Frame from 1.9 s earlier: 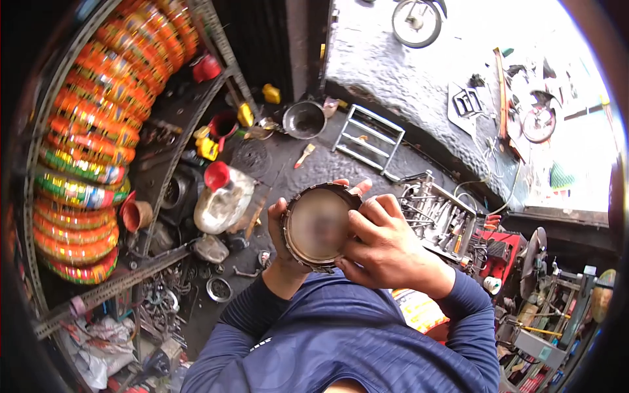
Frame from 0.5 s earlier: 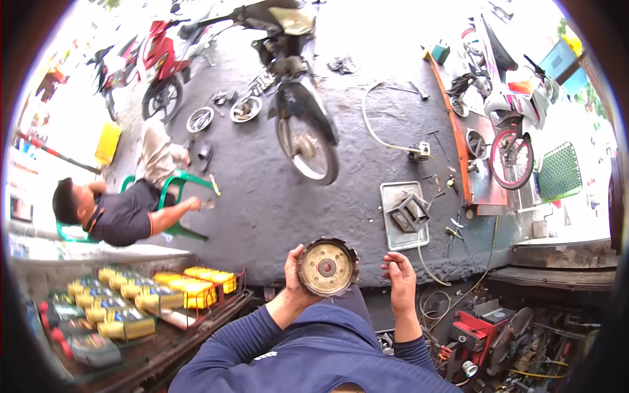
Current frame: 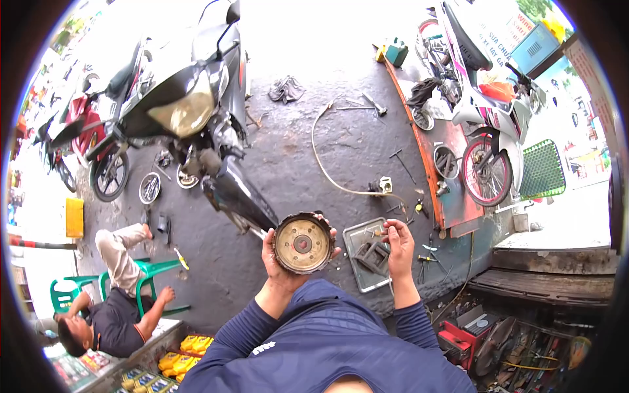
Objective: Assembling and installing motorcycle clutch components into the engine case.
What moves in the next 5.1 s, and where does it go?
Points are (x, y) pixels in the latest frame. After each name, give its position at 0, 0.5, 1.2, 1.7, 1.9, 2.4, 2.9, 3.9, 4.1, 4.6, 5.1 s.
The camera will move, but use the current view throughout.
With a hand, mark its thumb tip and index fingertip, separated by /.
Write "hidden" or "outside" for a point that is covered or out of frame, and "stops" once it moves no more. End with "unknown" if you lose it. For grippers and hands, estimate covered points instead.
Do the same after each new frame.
clutch basket with gear ring: (303, 243) (336, 45) outside outside outside (178, 2) (177, 32) (196, 132) (200, 135) (203, 130) (194, 135)
clutch hub and plate pack: hidden hidden hidden hidden hidden hidden hidden (192, 187) (189, 188) (177, 188) (172, 157)
left hand: (273, 226)/(316, 215) (316, 41)/(343, 40) outside outside outside (175, 8)/(170, 6) (186, 31)/(173, 42) (205, 129)/(199, 140) (210, 131)/(205, 142) (212, 124)/(209, 137) (204, 129)/(199, 142)
right hand: (392, 229)/(388, 223) (413, 166)/(415, 167) (368, 56)/(370, 57) (319, 16)/(321, 17) (295, 2)/(297, 3) outside (133, 78)/(133, 80) (186, 191)/(197, 190) (185, 191)/(198, 188) (174, 187)/(181, 193) (163, 163)/(178, 161)

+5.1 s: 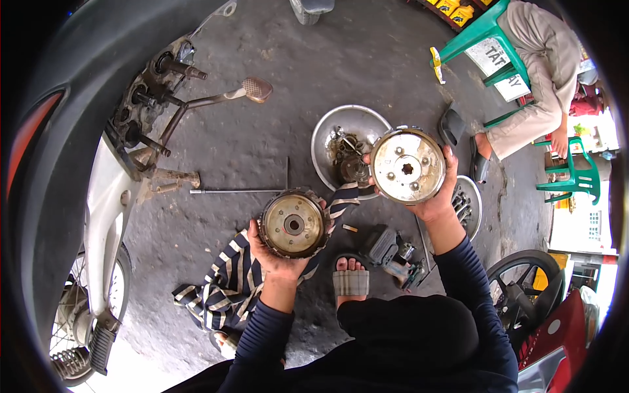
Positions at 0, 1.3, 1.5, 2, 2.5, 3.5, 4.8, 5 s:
clutch basket with gear ring: (294, 225) (384, 249) stops
clutch hub and plate pack: (408, 167) (472, 219) (463, 207) (425, 181) (340, 180) (309, 207) (261, 227) (227, 239)
navy and white striped cloth: (234, 278) (234, 278) (234, 278) (234, 278) (255, 262) (257, 253) (241, 269) (242, 285)
left hand: (250, 221)/(293, 194) (383, 237)/(376, 228) (382, 234)/(374, 227) (346, 259)/(336, 245) (266, 299)/(265, 295) (283, 241)/(282, 220) (259, 235)/(252, 217) (236, 248)/(223, 231)
right hand: (451, 142)/(394, 132) (501, 216)/(471, 195) (493, 201)/(458, 181) (458, 167)/(412, 153) (373, 151)/(323, 159) (320, 179)/(291, 186) (295, 262)/(274, 169) (298, 237)/(291, 214)

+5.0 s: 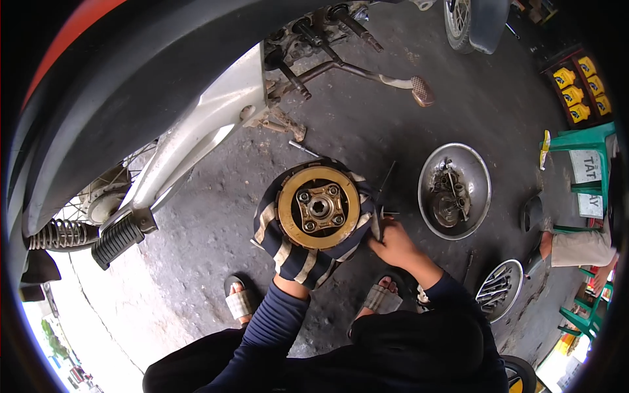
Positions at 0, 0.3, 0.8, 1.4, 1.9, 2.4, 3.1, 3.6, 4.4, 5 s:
clutch basket with gear ring: (423, 294) (423, 294) (423, 294) (423, 294) (423, 294) (423, 294) (424, 288) (425, 285) (402, 264) (414, 254)
clutch hub and plate pack: (318, 206) (333, 216) (326, 209) (321, 214) (310, 206) (295, 235) (449, 264) (467, 317) (477, 307) (472, 292)
navy and white striped cloth: (300, 253) (300, 241) (303, 221) (289, 249) (313, 207) (353, 207) (307, 201) (319, 205) stops
left hand: (324, 219)/(317, 196) (321, 217)/(303, 194) (347, 210)/(332, 184) (340, 216)/(320, 185) (339, 216)/(325, 189) (325, 220)/(318, 198) (257, 202)/(260, 192) (418, 277)/(410, 264) (387, 247)/(400, 236) (381, 228)/(414, 230)
right hand: (370, 237)/(375, 213) (362, 195)/(364, 183) (327, 215)/(332, 198) (345, 198)/(351, 186) (317, 256)/(315, 246) (425, 207)/(411, 181) (485, 253)/(449, 230) (496, 319)/(475, 296) (504, 314)/(481, 287) (504, 299)/(481, 269)

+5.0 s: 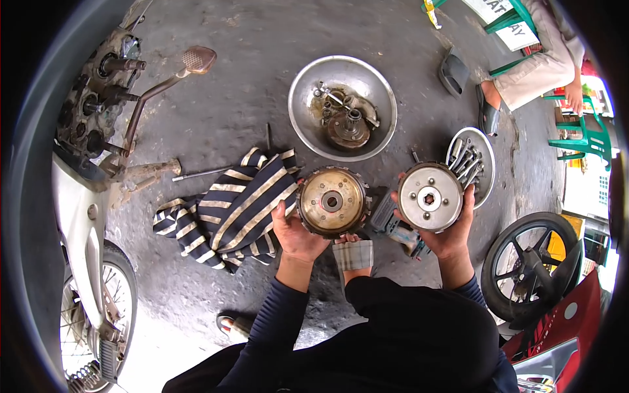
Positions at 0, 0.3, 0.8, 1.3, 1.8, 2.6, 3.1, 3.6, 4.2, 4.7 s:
clutch basket with gear ring: (332, 201) (333, 207) (270, 215) (274, 213) (273, 204) (267, 199) (261, 200) (262, 201) (261, 206) (297, 201)
clutch hub and plate pack: (429, 197) (415, 201) (371, 201) (365, 191) (358, 190) (354, 188) (350, 186) (349, 187) (347, 194) (313, 219)
left hand: (279, 202)/(319, 177) (294, 206)/(321, 180) (306, 212)/(323, 173) (314, 210)/(328, 173) (312, 206)/(326, 170) (308, 201)/(321, 165) (307, 202)/(320, 166) (307, 203)/(320, 167) (297, 208)/(326, 171) (257, 218)/(287, 196)
right hand: (473, 183)/(423, 166) (446, 227)/(413, 187) (372, 245)/(377, 208) (365, 233)/(370, 198) (361, 228)/(366, 195) (357, 224)/(363, 195) (355, 225)/(360, 194) (355, 230)/(358, 196) (347, 239)/(353, 201) (347, 214)/(341, 194)

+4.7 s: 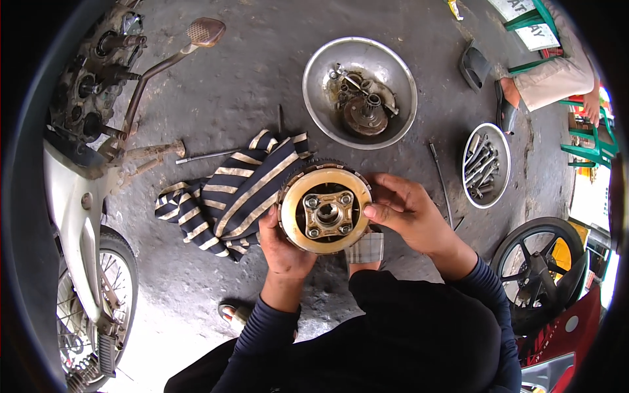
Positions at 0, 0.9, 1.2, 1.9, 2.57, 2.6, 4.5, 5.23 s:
clutch basket with gear ring: (325, 201) (324, 190) (328, 193) (273, 185) (415, 198) (415, 196) (404, 204) (404, 204)
clutch hub and plate pack: (326, 210) (322, 197) (322, 205) (267, 192) (422, 203) (422, 203) hidden hidden
navy and white striped cloth: (236, 195) (236, 195) (236, 195) (236, 195) (236, 195) (236, 195) (223, 223) (229, 200)
curved dark metal guard plate: hidden (434, 202) (434, 202) (426, 211) (460, 189) (463, 187) (275, 179) (264, 212)
left hand: (266, 207)/(299, 184) (309, 209)/(299, 188) (306, 221)/(300, 201) (251, 207)/(247, 191) (409, 204)/(392, 192) (409, 204)/(392, 192) (256, 225)/(241, 199) (212, 179)/(227, 163)
right hand: (366, 208)/(358, 184) (339, 207)/(338, 189) (355, 212)/(349, 191) (424, 216)/(431, 194) (484, 191)/(468, 168) (490, 191)/(470, 165) (305, 162)/(307, 156) (278, 219)/(280, 223)

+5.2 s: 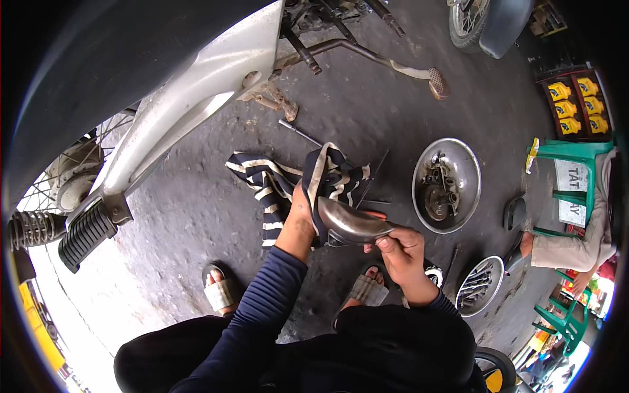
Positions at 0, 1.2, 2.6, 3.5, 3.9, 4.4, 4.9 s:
clutch basket with gear ring: (432, 277) (432, 277) (432, 277) (432, 277) (425, 278) (435, 276) (444, 256)
clutch hub and plate pack: hidden hidden (446, 278) (446, 278) (436, 283) (450, 279) (458, 264)
navy and white striped cloth: (300, 187) (293, 202) (309, 211) (312, 196) stops
curved dark metal guard plate: (354, 222) (263, 214) (284, 179) (378, 225) (384, 270) (393, 267) (398, 250)
left hand: (321, 165)/(337, 163) (230, 192)/(272, 191) (279, 166)/(274, 179) (360, 191)/(395, 210) (387, 244)/(390, 260) (391, 243)/(399, 254) (413, 258)/(410, 243)
right hand: (379, 237)/(374, 240) (324, 211)/(322, 196) (354, 216)/(357, 188) (431, 280)/(447, 264) (419, 286)/(426, 271) (426, 283)/(436, 269) (422, 262)/(440, 247)

